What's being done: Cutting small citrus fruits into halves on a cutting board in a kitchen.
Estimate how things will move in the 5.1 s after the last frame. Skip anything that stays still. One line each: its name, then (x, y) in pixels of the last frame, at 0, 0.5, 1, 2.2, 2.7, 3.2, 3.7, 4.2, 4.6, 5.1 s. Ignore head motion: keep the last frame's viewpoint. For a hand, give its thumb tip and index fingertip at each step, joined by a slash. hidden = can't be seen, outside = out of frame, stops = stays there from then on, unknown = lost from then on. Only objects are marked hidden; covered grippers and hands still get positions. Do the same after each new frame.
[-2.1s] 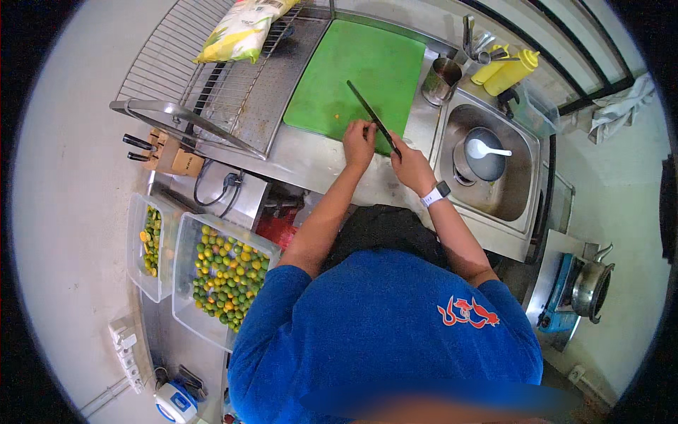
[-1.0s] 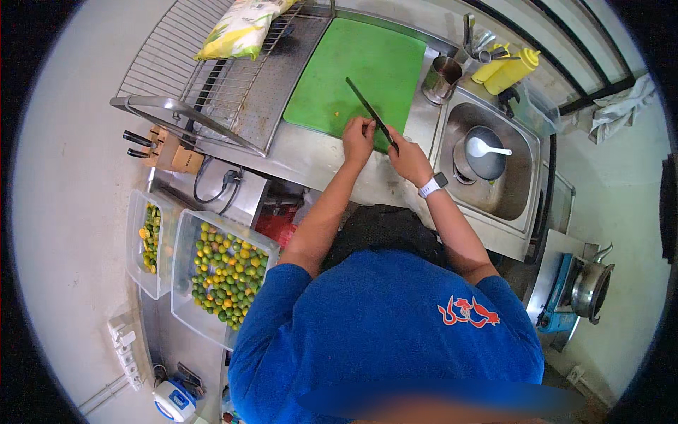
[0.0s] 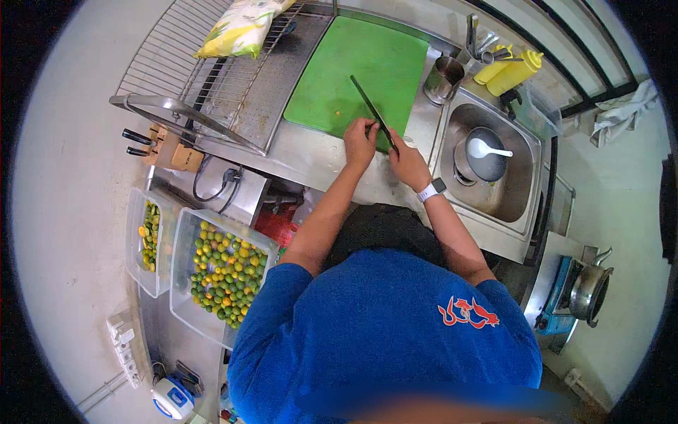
long knife with black handle: (375, 113) (381, 123) (385, 131) (392, 144) (409, 153) (439, 157) (430, 135) (411, 129) (414, 133) (420, 141)
small green citrus fruit: (372, 128) (374, 127) (371, 124) (372, 123) (380, 120) (382, 122) (176, 216) hidden hidden hidden
small green citrus fruit: hidden hidden hidden hidden hidden hidden hidden hidden (228, 231) (326, 137)
left hand: (376, 127)/(371, 126) (377, 128)/(372, 127) (374, 126)/(368, 120) (375, 126)/(369, 119) (379, 125)/(371, 114) (388, 129)/(378, 120) (189, 212)/(178, 207) (230, 239)/(222, 234) (234, 235)/(228, 235) (335, 145)/(326, 129)
right hand: (391, 153)/(391, 129) (398, 169)/(400, 144) (402, 174)/(402, 147) (411, 187)/(410, 160) (419, 198)/(426, 171) (437, 190)/(445, 170) (434, 161)/(442, 141) (418, 160)/(423, 139) (421, 166)/(428, 146) (423, 170)/(427, 152)

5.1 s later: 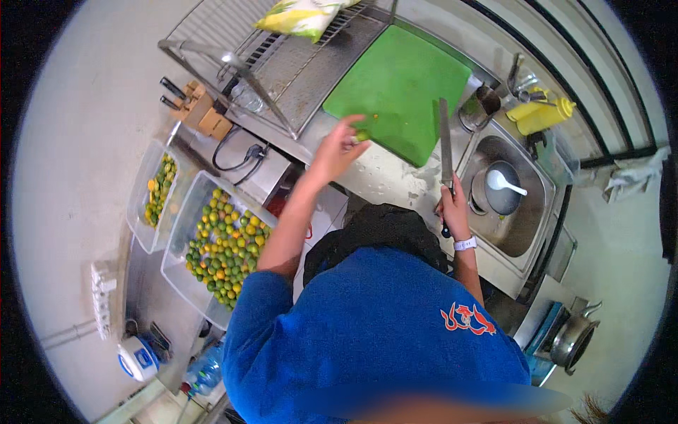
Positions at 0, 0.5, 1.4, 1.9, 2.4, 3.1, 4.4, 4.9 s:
long knife with black handle: (446, 161) (428, 161) (424, 163) (425, 163) (425, 166) (425, 167) (425, 160) (423, 152)
small green citrus fruit: (361, 136) (401, 125) (396, 125) (396, 125) (396, 126) (396, 126) (401, 129) (401, 129)
left hand: (369, 146)/(363, 128) (405, 132)/(404, 121) (401, 127)/(396, 120) (403, 127)/(398, 122) (404, 128)/(398, 124) stops
right hand: (444, 189)/(450, 173) (431, 200)/(439, 181) (429, 207)/(434, 186) (429, 207)/(436, 186) (430, 212)/(437, 190) (430, 214)/(437, 192) (432, 207)/(439, 183) (433, 196)/(437, 174)

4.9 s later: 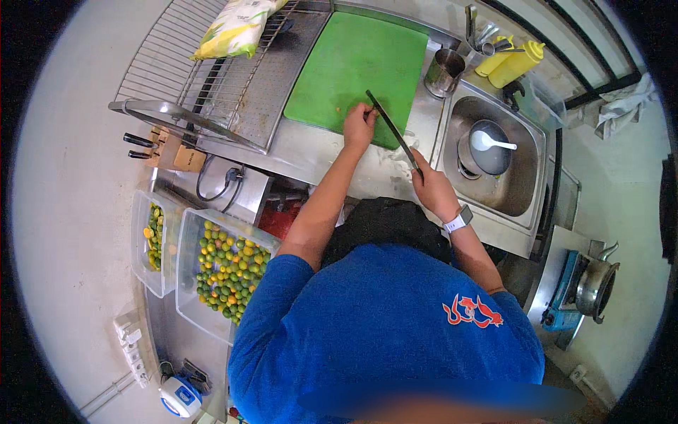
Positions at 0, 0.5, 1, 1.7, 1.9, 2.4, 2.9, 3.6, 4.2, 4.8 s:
long knife with black handle: (395, 132) (387, 119) (386, 122) (377, 108) (384, 119) (377, 108) (406, 130) (434, 145) (409, 117) (415, 121)
small green citrus fruit: (370, 113) (370, 114) (368, 114) (373, 119) (373, 119) (374, 119) (383, 116) (350, 135) (149, 235) hidden
left hand: (374, 114)/(368, 113) (375, 115)/(369, 114) (373, 115)/(367, 115) (378, 119)/(371, 115) (379, 120)/(372, 116) (378, 120)/(372, 116) (386, 120)/(374, 104) (361, 144)/(347, 131) (156, 225)/(141, 232) (253, 245)/(245, 236)
right hand: (415, 175)/(414, 151) (407, 157)/(405, 134) (406, 162)/(405, 138) (396, 146)/(395, 124) (403, 162)/(404, 139) (394, 151)/(396, 129) (412, 165)/(416, 141) (438, 169)/(445, 154) (418, 145)/(423, 128) unknown

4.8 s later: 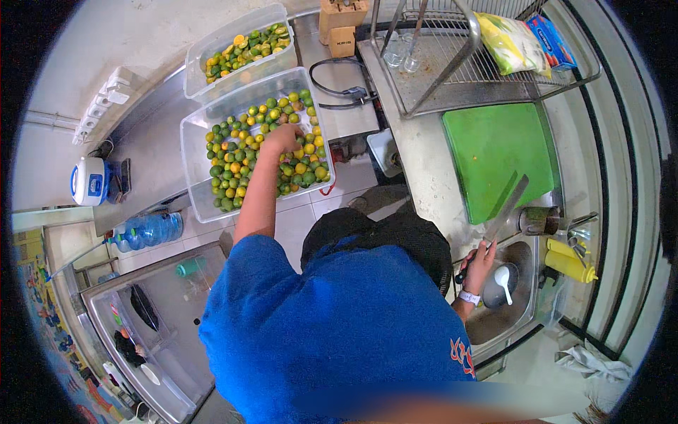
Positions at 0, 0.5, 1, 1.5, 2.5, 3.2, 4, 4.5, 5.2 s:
long knife with black handle: (497, 223) (496, 229) (490, 236) (478, 224) (476, 228) (475, 228) (475, 232) stops
small green citrus fruit: (299, 139) (312, 119) (477, 177) (483, 183) stops
left hand: (299, 151)/(300, 138) (307, 131)/(310, 116) (475, 183)/(480, 171) (480, 190)/(485, 181) (485, 188)/(485, 181) stops

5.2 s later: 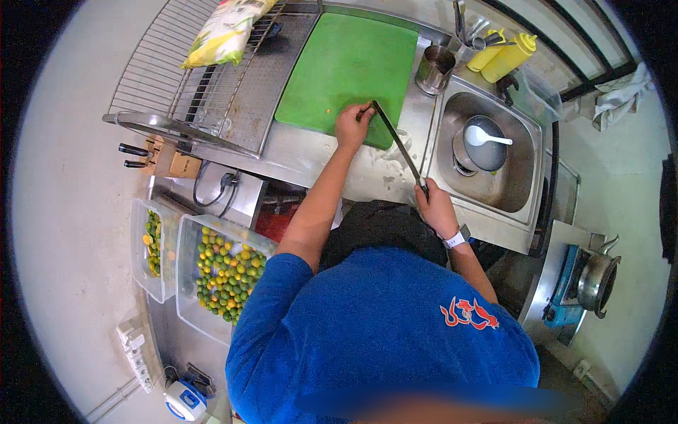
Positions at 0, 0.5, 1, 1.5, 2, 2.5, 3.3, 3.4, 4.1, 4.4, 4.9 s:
long knife with black handle: (403, 148) (401, 146) (399, 140) (392, 127) (379, 108) (383, 118) (374, 109) (373, 106) (433, 134) (433, 141) (411, 116)
small green citrus fruit: (362, 112) (363, 112) (364, 112) (365, 113) (367, 114) (364, 113) (365, 113) (366, 112) (380, 105) (361, 120) (124, 229)
left hand: (372, 113)/(367, 108) (373, 112)/(367, 107) (373, 112)/(367, 108) (374, 115)/(368, 107) (376, 115)/(369, 107) (373, 116)/(369, 110) (371, 115)/(366, 109) (371, 114)/(366, 107) (386, 114)/(380, 105) (373, 130)/(361, 118) (144, 238)/(126, 240)
right hand: (417, 191)/(423, 187) (416, 188)/(424, 188) (414, 181)/(423, 183) (410, 169)/(420, 170) (397, 143)/(407, 145) (401, 157)/(410, 156) (388, 149)/(397, 150) (386, 146)/(395, 146) (430, 164)/(434, 174) (434, 165)/(438, 176) (418, 140)/(425, 154)

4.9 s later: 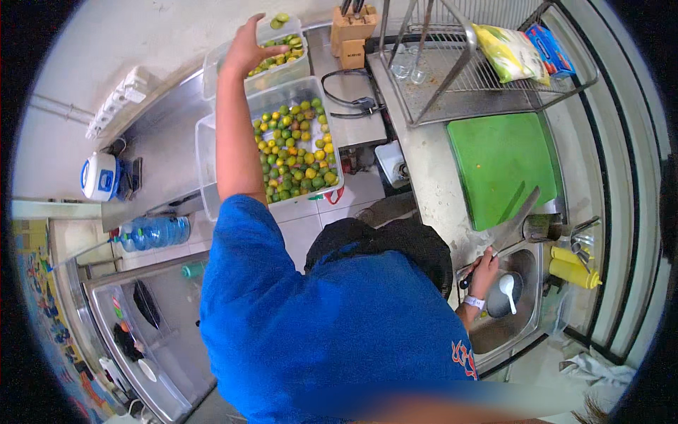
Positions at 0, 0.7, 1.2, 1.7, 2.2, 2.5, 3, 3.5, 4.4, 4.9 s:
long knife with black handle: (505, 234) (508, 224) (498, 226) (499, 241) (491, 220) (438, 171) (361, 110) (357, 112) (413, 151) (525, 188)
large clear plastic tub of whole citrus fruits: (271, 148) (271, 148) (271, 148) (271, 148) (291, 171) (294, 164) (295, 166) (294, 163) (324, 175) (419, 211)
small green citrus fruit: hidden hidden (284, 138) (339, 101) (325, 77) (338, 74) (335, 78) (202, 177) (220, 155) (311, 165)
left hand: (281, 47)/(266, 27) (272, 144)/(270, 134) (287, 147)/(277, 146) (337, 104)/(338, 105) (324, 81)/(323, 82) (335, 77)/(336, 78) (333, 79)/(337, 77) (198, 176)/(204, 173) (212, 152)/(223, 151) (295, 162)/(316, 163)
right hand: (491, 250)/(482, 261) (492, 242)/(486, 252) (483, 245)/(477, 255) (484, 256)/(476, 266) (473, 243)/(467, 250) (431, 204)/(438, 211) (361, 165)/(370, 158) (364, 159)/(373, 158) (407, 201)/(413, 199) (501, 230)/(505, 227)

